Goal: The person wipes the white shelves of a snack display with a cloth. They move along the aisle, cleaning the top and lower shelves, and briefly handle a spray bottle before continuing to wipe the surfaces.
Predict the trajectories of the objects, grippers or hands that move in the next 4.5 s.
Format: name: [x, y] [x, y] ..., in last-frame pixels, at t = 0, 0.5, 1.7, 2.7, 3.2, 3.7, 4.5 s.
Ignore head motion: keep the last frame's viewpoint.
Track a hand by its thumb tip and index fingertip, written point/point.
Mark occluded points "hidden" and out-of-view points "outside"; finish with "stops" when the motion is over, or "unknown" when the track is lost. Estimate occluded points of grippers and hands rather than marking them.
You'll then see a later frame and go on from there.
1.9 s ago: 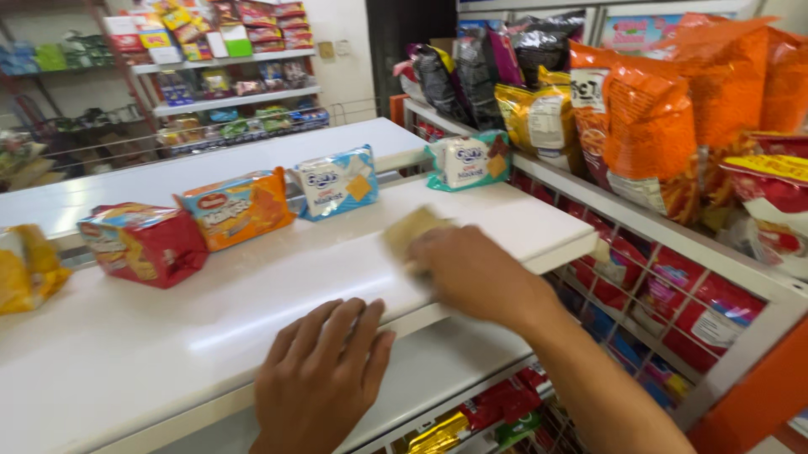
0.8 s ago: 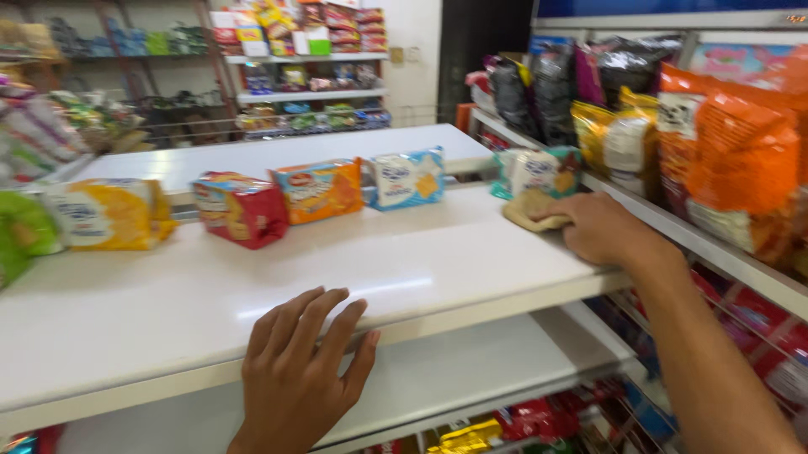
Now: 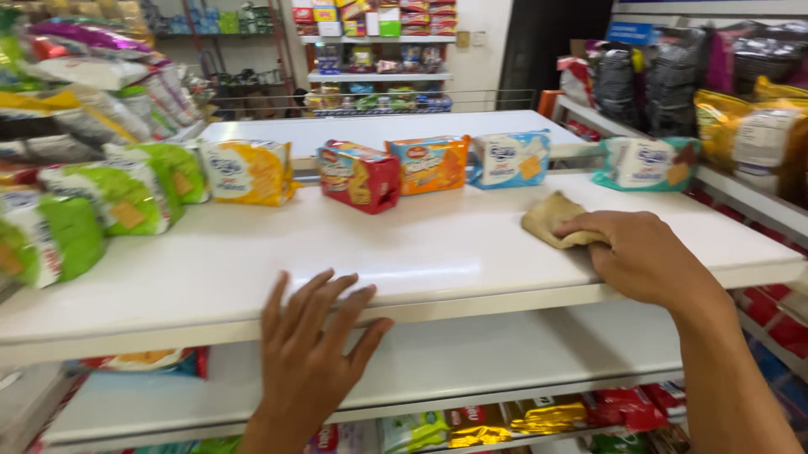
tan cleaning cloth: [555, 221] [294, 238] [16, 322] [149, 308] [366, 298] [601, 273] [781, 265]
left hand: [388, 321]/[369, 290] [175, 343]/[137, 316] outside [125, 361]/[55, 323] [341, 362]/[302, 306] [505, 355]/[514, 301] [640, 345]/[646, 312]
right hand: [599, 251]/[565, 233] [307, 276]/[303, 269] [60, 363]/outside [171, 352]/[101, 317] [374, 340]/[336, 308] [623, 289]/[618, 266] [768, 296]/[788, 264]

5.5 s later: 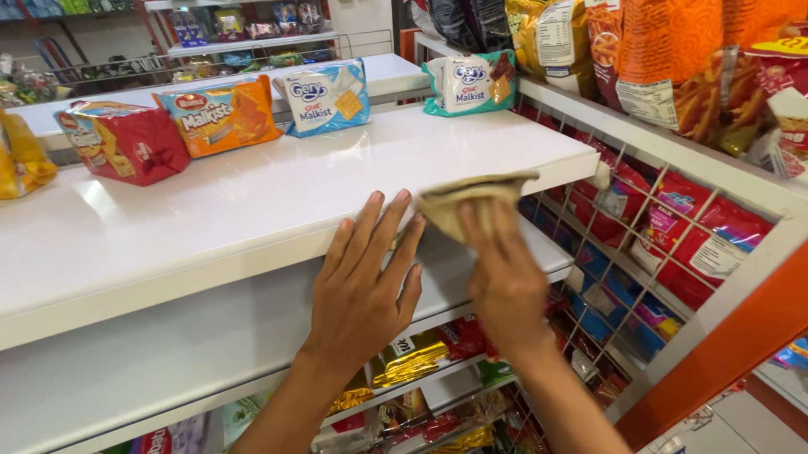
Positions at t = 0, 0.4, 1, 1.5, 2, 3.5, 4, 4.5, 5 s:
tan cleaning cloth: [470, 202] [522, 151] [104, 231] [162, 229] [594, 172] [388, 293] [153, 362] outside outside
left hand: [414, 266]/[416, 212] [387, 292]/[379, 233] [131, 361]/[77, 306] [225, 342]/[145, 287] [443, 330]/[438, 277] [296, 397]/[298, 356] outside/[40, 436] outside outside
right hand: [487, 231]/[470, 197] [521, 182]/[533, 154] [81, 296]/[55, 253] [196, 309]/[141, 279] [579, 227]/[570, 188] [384, 341]/[370, 311] [145, 426]/[112, 391] outside outside

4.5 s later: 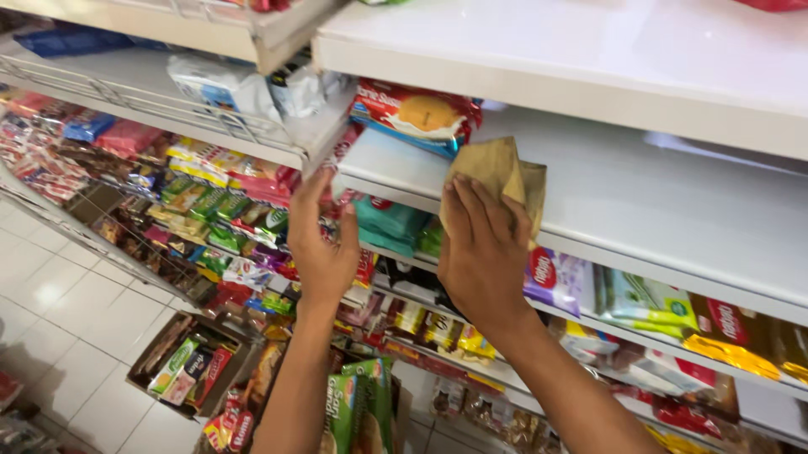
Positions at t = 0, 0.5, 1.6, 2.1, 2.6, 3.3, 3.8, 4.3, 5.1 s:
tan cleaning cloth: [497, 179] [379, 158] [398, 171] [364, 160] [460, 182] [740, 266] outside outside outside
left hand: [348, 206]/[332, 175] [328, 193]/[325, 171] [324, 195]/[326, 180] [329, 197]/[324, 188] [426, 239]/[422, 204] [697, 322]/[705, 275] outside outside [639, 295]/[668, 260]
right hand: [453, 225]/[450, 187] [361, 211]/[348, 168] [406, 237]/[365, 190] [364, 213]/[335, 175] [470, 238]/[437, 188] [717, 333]/[746, 273] outside outside outside

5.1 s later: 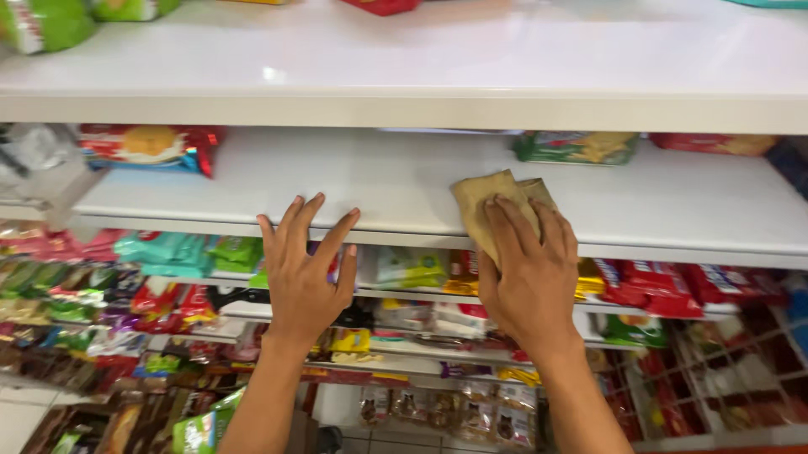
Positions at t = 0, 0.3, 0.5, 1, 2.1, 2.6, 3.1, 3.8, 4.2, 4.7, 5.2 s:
tan cleaning cloth: [497, 204] [393, 196] [312, 193] [249, 197] [731, 235] outside [746, 227] [398, 205] [276, 199] [204, 196] [214, 195]
left hand: [350, 246]/[355, 213] [262, 250]/[253, 203] [253, 253]/[231, 202] [259, 260]/[208, 208] [647, 297]/[653, 241] [650, 290]/[660, 250] [645, 302]/[663, 251] [305, 271]/[296, 241] [252, 273]/[239, 239] [180, 266]/[141, 230] [210, 265]/[175, 223]
right hand: [484, 248]/[492, 204] [380, 246]/[377, 199] [302, 244]/[295, 197] [274, 253]/[225, 221] [692, 293]/[696, 256] outside [719, 278]/[711, 247] [373, 250]/[367, 232] [248, 235]/[247, 221] [179, 233]/[181, 220] [213, 256]/[199, 221]

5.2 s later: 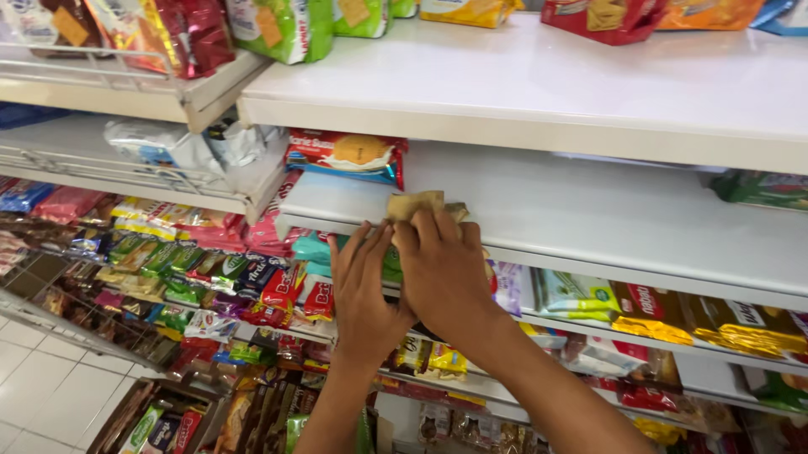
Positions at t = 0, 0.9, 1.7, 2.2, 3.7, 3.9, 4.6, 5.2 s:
tan cleaning cloth: [422, 207] outside outside outside [773, 392] outside [807, 398] [801, 413]
left hand: [406, 275]/[389, 230] outside outside outside [777, 427]/[799, 389] [748, 419]/[769, 385] [671, 385]/[689, 365] [742, 403]/[756, 363]
right hand: [412, 266]/[404, 230] outside outside outside [761, 395]/[788, 385] outside [786, 397]/outside [783, 412]/outside

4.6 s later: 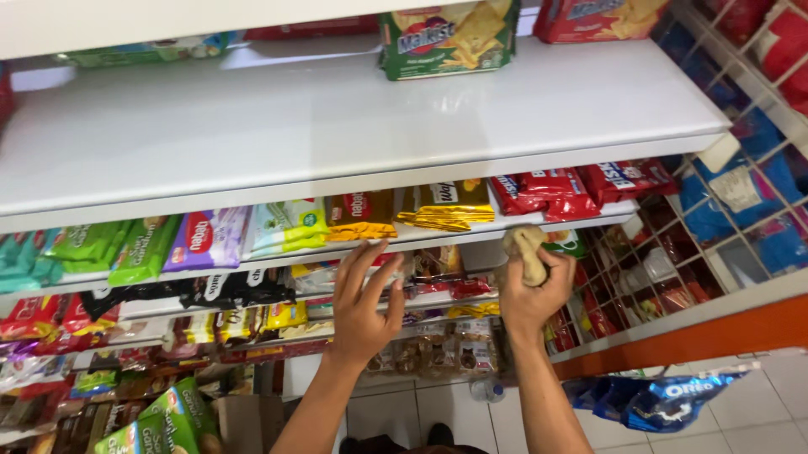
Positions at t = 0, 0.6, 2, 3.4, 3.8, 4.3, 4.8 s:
tan cleaning cloth: [526, 251] [514, 266] [314, 266] [67, 298] [7, 303] [130, 292] [332, 279]
left hand: [399, 280]/[402, 258] [453, 277]/[454, 238] [231, 297]/[217, 267] [60, 344]/[52, 311] [47, 321]/[57, 305] [156, 305]/[162, 301] [337, 294]/[334, 278]
right hand: [514, 255]/[531, 252] [503, 270]/[523, 268] [318, 281]/[306, 272] [86, 310]/[56, 300] [28, 326]/outside [149, 321]/[124, 292] [344, 304]/[343, 271]

